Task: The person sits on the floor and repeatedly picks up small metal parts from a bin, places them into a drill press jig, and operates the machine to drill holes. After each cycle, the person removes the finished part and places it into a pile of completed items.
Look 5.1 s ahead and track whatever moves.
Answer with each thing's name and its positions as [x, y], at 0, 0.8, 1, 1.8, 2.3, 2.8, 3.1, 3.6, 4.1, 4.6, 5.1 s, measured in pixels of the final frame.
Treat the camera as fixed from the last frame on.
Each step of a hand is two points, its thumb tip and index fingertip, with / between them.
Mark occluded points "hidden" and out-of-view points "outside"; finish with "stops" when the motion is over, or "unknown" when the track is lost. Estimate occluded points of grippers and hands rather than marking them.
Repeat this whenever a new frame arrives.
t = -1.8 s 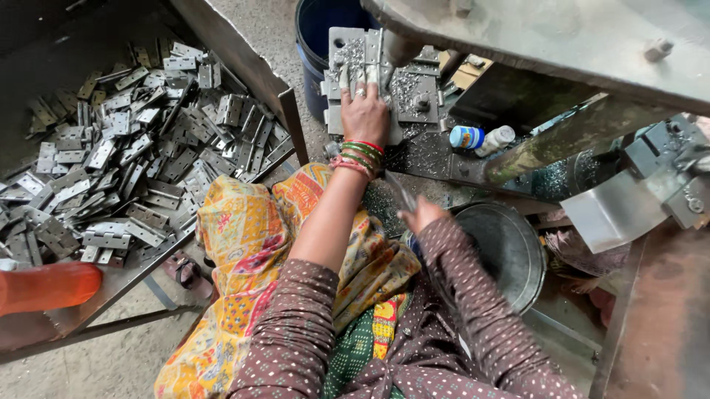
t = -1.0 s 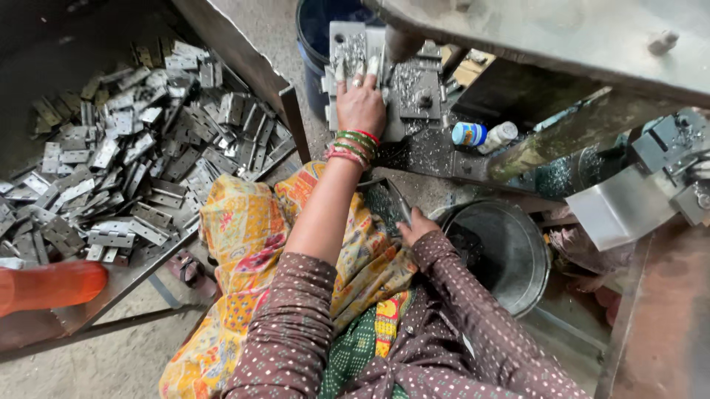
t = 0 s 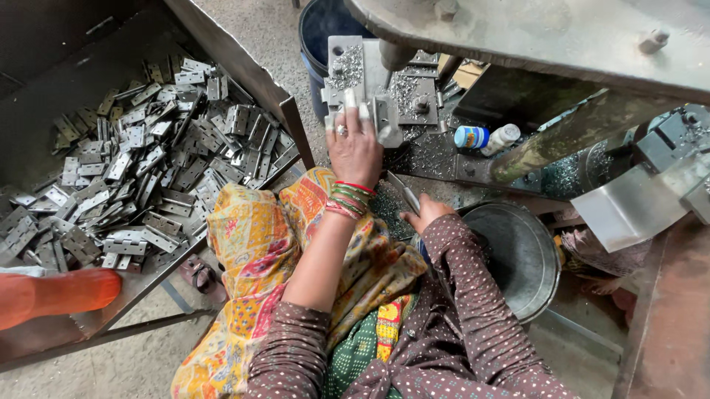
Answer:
metal drill press lever: [409, 197] [408, 209] [408, 208] [406, 211] [408, 214] [414, 193] [415, 191] [414, 190] [413, 191] [412, 198] [407, 199]
steel hinge: [380, 115] [374, 106] [375, 105] [374, 89] [374, 79] [371, 65] stops
steel hinge: hidden hidden hidden hidden hidden hidden hidden [117, 232] [120, 236] [280, 162] [375, 121]
left hand: [373, 138]/[367, 123] [377, 126]/[375, 119] [377, 123]/[374, 111] [376, 121]/[375, 121] [381, 112]/[380, 113] [164, 207]/[141, 206] [142, 215]/[125, 208] [137, 226]/[96, 223] [140, 228]/[117, 221] [292, 166]/[284, 147] [378, 149]/[378, 127]
right hand: [401, 215]/[424, 206] [403, 226]/[420, 215] [405, 225]/[422, 215] [400, 226]/[416, 217] [403, 227]/[417, 222] [405, 211]/[426, 209] [406, 209]/[426, 206] [403, 209]/[422, 206] [404, 209]/[426, 208] [404, 214]/[425, 208] [397, 215]/[420, 206]

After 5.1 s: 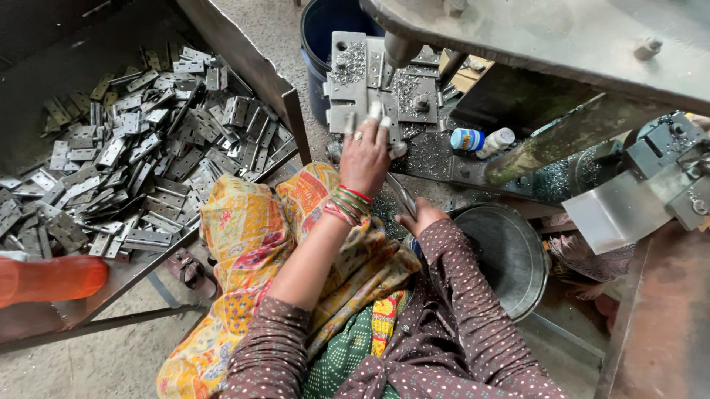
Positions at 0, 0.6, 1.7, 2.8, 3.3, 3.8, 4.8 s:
steel hinge: [382, 120] [373, 97] [374, 71] [369, 104] [379, 100] [376, 89] [375, 83]
left hand: [383, 147]/[384, 126] [377, 118]/[375, 114] [376, 101]/[374, 106] [380, 120]/[380, 108] [381, 125]/[378, 122] [380, 113]/[377, 108] [380, 107]/[377, 106]

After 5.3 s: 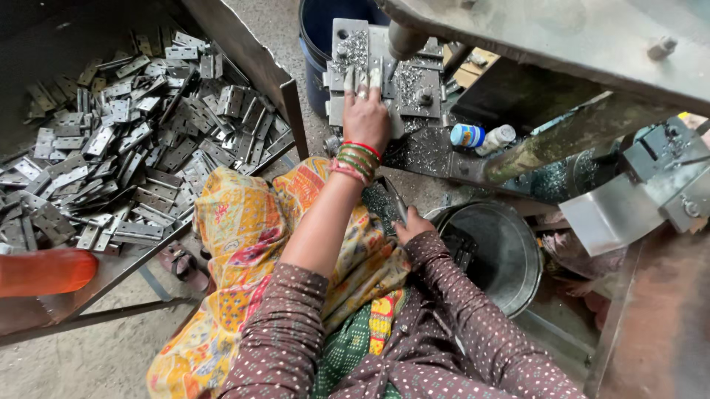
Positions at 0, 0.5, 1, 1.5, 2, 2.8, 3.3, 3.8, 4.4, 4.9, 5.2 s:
metal drill press lever: [401, 207] [400, 208] [418, 181] [412, 184] [404, 196] [396, 208] [396, 209] [395, 211] [400, 198] stops
steel hinge: [377, 73] [378, 63] [373, 55] [373, 55] [373, 55] [373, 55] [373, 55] hidden hidden hidden hidden
steel hinge: hidden hidden [101, 212] [128, 187] [348, 113] [371, 90] [371, 79] [371, 68] [382, 129] [366, 115] [370, 101]
left hand: [379, 112]/[374, 113] [381, 97]/[378, 96] [114, 186]/[107, 191] [129, 191]/[85, 183] [355, 128]/[350, 116] [377, 117]/[373, 111] [375, 114]/[371, 112] [372, 100]/[370, 102] [383, 139]/[384, 131] [370, 141]/[362, 128] [373, 122]/[370, 110]
right hand: [395, 222]/[410, 212] [395, 221]/[409, 217] [409, 203]/[435, 192] [404, 207]/[428, 197] [396, 214]/[418, 206] [391, 223]/[406, 214] [389, 225]/[405, 219] [387, 230]/[402, 223] [391, 217]/[412, 209] stops

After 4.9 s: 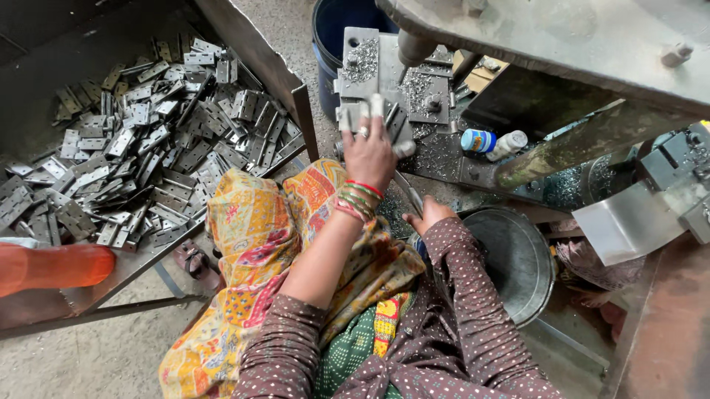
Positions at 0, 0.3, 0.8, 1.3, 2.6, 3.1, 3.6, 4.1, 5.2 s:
steel hinge: [384, 115] [387, 101] [386, 89] [385, 81] [383, 62] stops
steel hinge: hidden hidden hidden hidden [154, 209] [155, 159] [360, 110] [384, 107] [382, 95]
left hand: [387, 141]/[379, 128] [390, 123]/[388, 111] [388, 114]/[386, 110] [387, 117]/[386, 120] [164, 199]/[144, 199] [173, 154]/[144, 134] [370, 134]/[357, 112] [387, 134]/[384, 124] [386, 120]/[382, 113]

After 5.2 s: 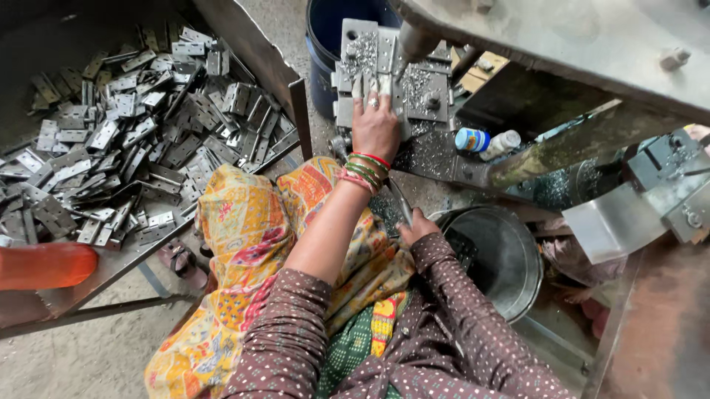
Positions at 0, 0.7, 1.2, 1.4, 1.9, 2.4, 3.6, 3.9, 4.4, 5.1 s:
steel hinge: [385, 91] [386, 68] [383, 91] [387, 128] [394, 113] [385, 92] [386, 79] [386, 75] [388, 62] [388, 61]
left hand: [388, 118]/[385, 110] [389, 102]/[387, 103] [396, 120]/[390, 120] [399, 152]/[398, 135] [389, 115]/[389, 92] [388, 121]/[387, 103] [390, 105]/[387, 102] [389, 111]/[385, 108] [395, 103]/[391, 106] [392, 96]/[387, 90]

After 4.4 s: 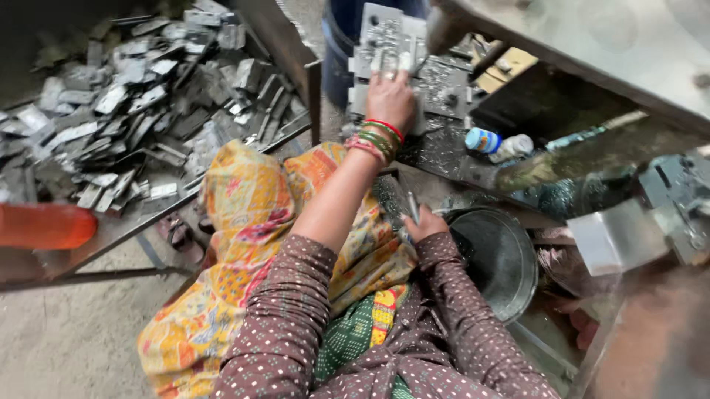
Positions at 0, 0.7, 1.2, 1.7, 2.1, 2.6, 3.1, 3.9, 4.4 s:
metal drill press lever: [413, 206] [416, 194] [411, 196] [426, 186] [424, 180] [416, 192] stops
steel hinge: hidden hidden hidden [148, 188] [133, 172] [319, 40] [405, 106] [400, 72] [402, 58]
left hand: [410, 97]/[406, 100] [408, 90]/[403, 83] [408, 87]/[402, 77] [277, 90]/[272, 69] [149, 151]/[142, 152] [314, 85]/[309, 69] [400, 133]/[398, 114] [399, 99]/[396, 91] [396, 98]/[394, 97]
right hand: [402, 217]/[417, 216] [407, 210]/[427, 207] [403, 211]/[421, 210] [416, 204]/[434, 205] [411, 197]/[433, 200] [406, 206]/[426, 204] [402, 205]/[426, 199] [401, 207]/[423, 204] [400, 209]/[422, 204]

